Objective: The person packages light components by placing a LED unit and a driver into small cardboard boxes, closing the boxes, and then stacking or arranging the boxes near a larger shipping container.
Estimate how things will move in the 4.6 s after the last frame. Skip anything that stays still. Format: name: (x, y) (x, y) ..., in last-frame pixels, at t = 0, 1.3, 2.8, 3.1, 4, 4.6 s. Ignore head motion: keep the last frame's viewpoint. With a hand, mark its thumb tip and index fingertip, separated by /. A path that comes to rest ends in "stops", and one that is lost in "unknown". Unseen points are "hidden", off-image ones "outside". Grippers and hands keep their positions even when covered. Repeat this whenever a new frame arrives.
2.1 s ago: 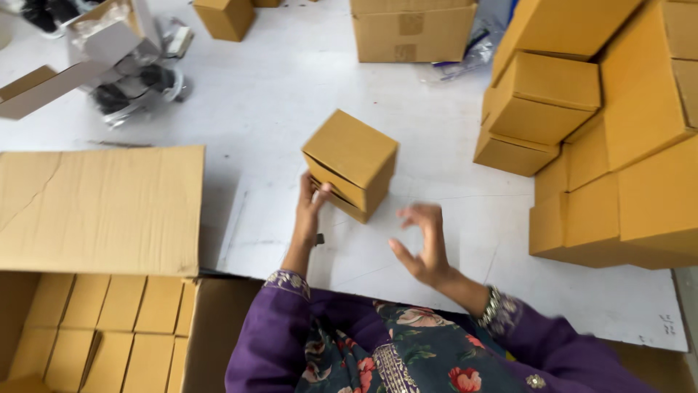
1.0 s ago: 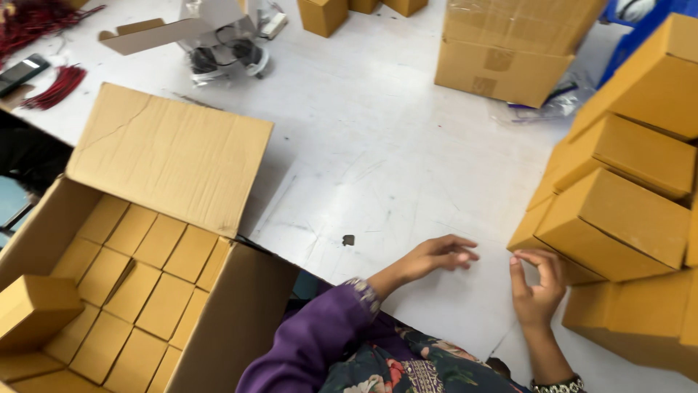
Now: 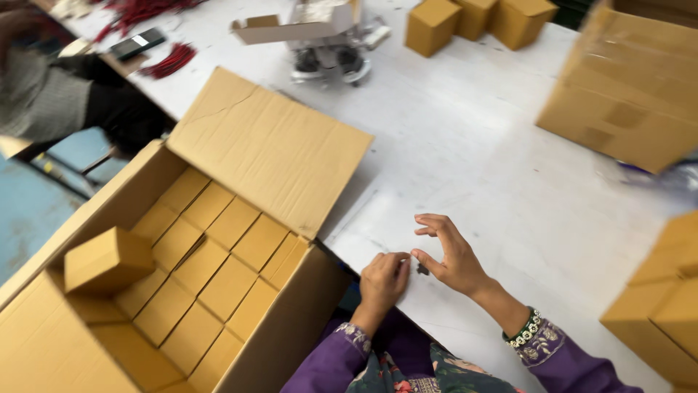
large open carton filled with small boxes: (191, 278) (173, 293) (173, 292) (165, 314) (171, 351) (187, 281)
left hand: (407, 260)/(405, 256) (297, 310)/(280, 294) (271, 349)/(268, 336) (275, 348)/(264, 341) (289, 350)/(280, 341) (278, 331)/(277, 319)
right hand: (411, 252)/(415, 221) (348, 272)/(346, 251) (262, 261)/(262, 202) (257, 259)/(236, 212) (261, 266)/(238, 246) (314, 238)/(302, 238)

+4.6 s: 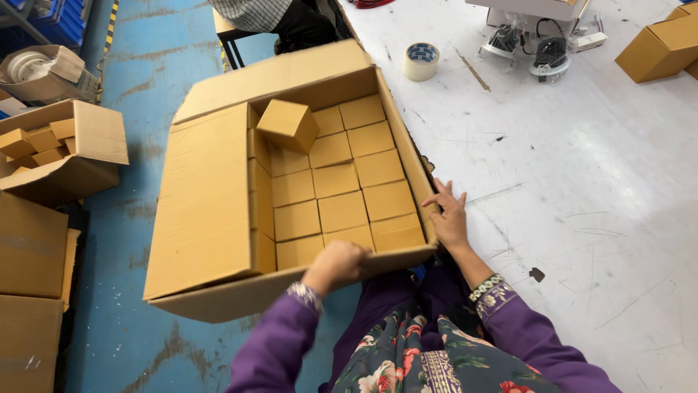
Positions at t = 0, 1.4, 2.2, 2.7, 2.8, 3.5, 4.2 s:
large open carton filled with small boxes: (311, 186) (447, 47) stops
small brown cardboard box: (657, 50) (657, 50) (657, 50) (657, 50) (657, 50) (631, 95) (534, 176)
small brown cardboard box: outside outside outside outside outside outside (605, 163)
small brown cardboard box: outside outside outside outside outside outside (619, 229)
left hand: (362, 269)/(365, 258) (388, 230)/(387, 223) (635, 97)/(639, 71) outside outside (680, 84)/outside (581, 188)/(618, 158)
right hand: (432, 212)/(423, 205) (459, 224)/(471, 208) (596, 184)/(599, 179) outside outside outside (636, 310)/outside

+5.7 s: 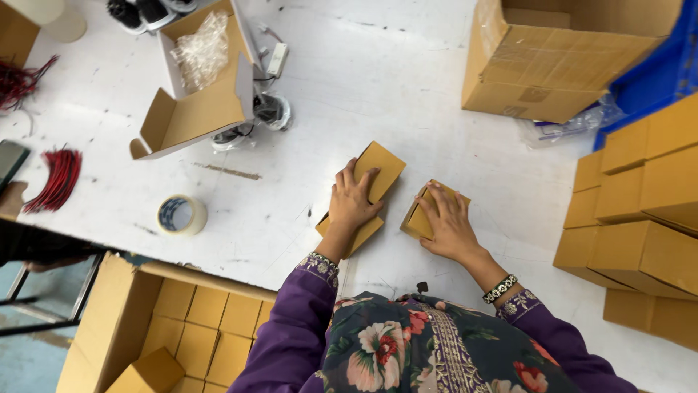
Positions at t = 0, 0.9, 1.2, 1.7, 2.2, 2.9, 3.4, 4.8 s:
small brown cardboard box: (374, 175) (425, 188) stops
small brown cardboard box: (434, 213) (481, 221) (484, 213) (482, 217) (485, 215) (487, 214) (485, 208) (484, 204)
bagged LED light with white driver: (230, 136) (230, 136) (230, 136) (230, 136) (230, 136) (230, 136) (230, 136) (245, 121)
left hand: (380, 205)/(375, 167) (429, 220)/(419, 176) (436, 226)/(428, 172) (432, 229)/(427, 180) (434, 230)/(430, 180) (437, 229)/(433, 180) (391, 160)/(368, 136) (282, 123)/(278, 122)
right hand: (421, 241)/(418, 197) (461, 235)/(489, 200) (465, 227)/(488, 193) (465, 227)/(487, 194) (468, 223)/(490, 192) (470, 223)/(492, 192) (470, 218)/(491, 186) (467, 213)/(489, 180)

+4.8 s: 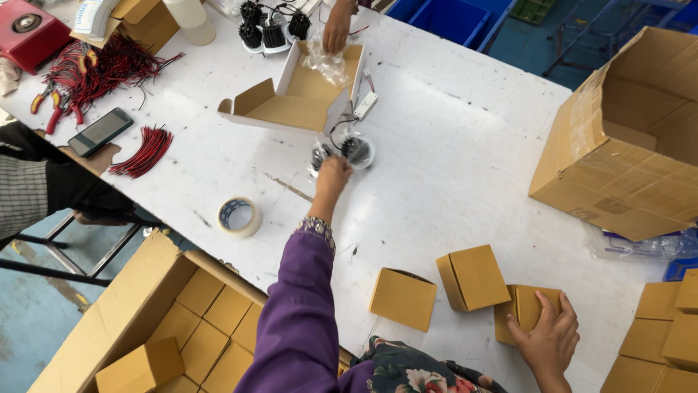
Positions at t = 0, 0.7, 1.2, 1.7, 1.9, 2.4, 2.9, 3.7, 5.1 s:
small brown cardboard box: (140, 369) (140, 369) (140, 369) (140, 369) (140, 369) (140, 369) (140, 369) (129, 348) (529, 386)
small brown cardboard box: (402, 299) (402, 299) (457, 336) (515, 318) (521, 316) (549, 349) stops
small brown cardboard box: (472, 278) (479, 289) (515, 317) (594, 308) (602, 315) (627, 362) stops
small brown cardboard box: (528, 314) (644, 355) stops
bagged LED light with white driver: (357, 151) (399, 261) (412, 262) (428, 289) (434, 300) outside stops
bagged LED light with white driver: (322, 159) (361, 261) (376, 277) (378, 290) (384, 304) outside stops
left hand: (350, 171)/(347, 169) (381, 286)/(378, 285) (420, 301)/(417, 300) (411, 332)/(408, 330) (416, 338)/(413, 335) outside/(448, 392) outside (139, 391)/outside outside
right hand: (509, 318)/(541, 292) (429, 301)/(442, 266) (458, 319)/(468, 304) (536, 303)/(543, 288) (540, 299)/(549, 286) outside/(524, 389) outside outside outside

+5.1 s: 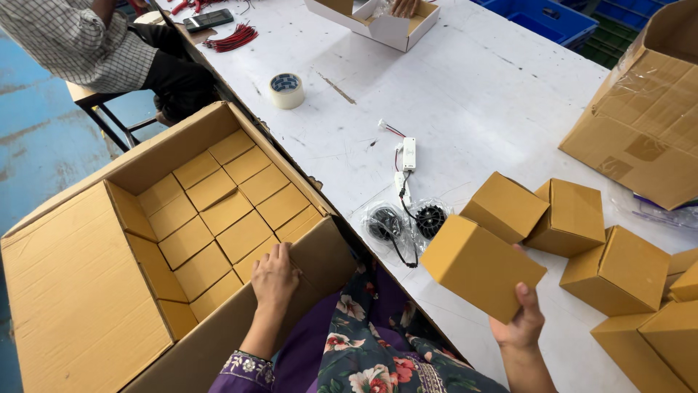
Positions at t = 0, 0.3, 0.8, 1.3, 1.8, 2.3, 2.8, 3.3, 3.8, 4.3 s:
small brown cardboard box: (482, 267) (478, 280) (452, 294) (466, 284) (466, 287) (463, 286) (460, 286) (465, 306) (497, 299) (462, 300)
left hand: (297, 272)/(288, 248) (294, 268)/(287, 248) (311, 256)/(294, 237) (433, 307)/(435, 278) (445, 314)/(458, 285) (444, 309)/(444, 288) (420, 284)/(422, 266) (461, 247)/(472, 220) (484, 311)/(491, 296) (457, 309)/(482, 257)
right hand: (523, 288)/(517, 260) (529, 288)/(504, 262) (470, 317)/(476, 257) (458, 316)/(474, 245) (459, 317)/(471, 249) (454, 315)/(461, 252) (460, 321)/(464, 256) (487, 347)/(502, 283) (489, 333)/(509, 283) (479, 344)/(470, 285)

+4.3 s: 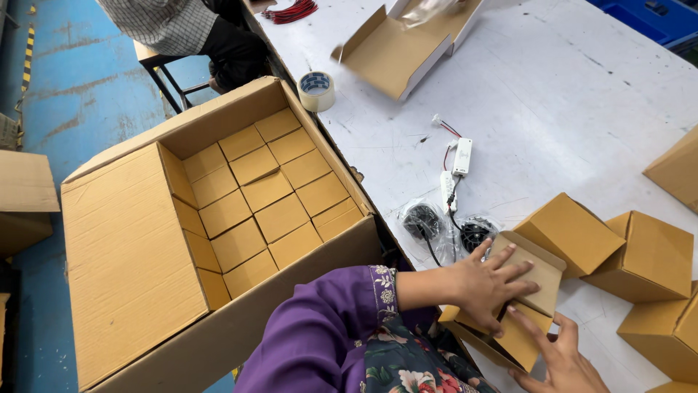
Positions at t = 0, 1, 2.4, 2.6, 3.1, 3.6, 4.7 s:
small brown cardboard box: (504, 325) (504, 316) (508, 290) (508, 290) (508, 290) (494, 287) (459, 258)
bagged LED light with white driver: (477, 236) (477, 236) (477, 236) (477, 236) (488, 209) (470, 218) outside
left hand: (498, 335)/(538, 286) (446, 282)/(469, 275) (437, 256)/(444, 225) (439, 249)/(438, 221) (429, 301)/(431, 278) (471, 328)/(460, 253) (454, 297)/(422, 234)
right hand: (514, 372)/(515, 309) (506, 378)/(512, 309) (585, 310)/(622, 286) (584, 249)/(599, 222) (490, 223)/(481, 196) (483, 232)/(472, 209) outside

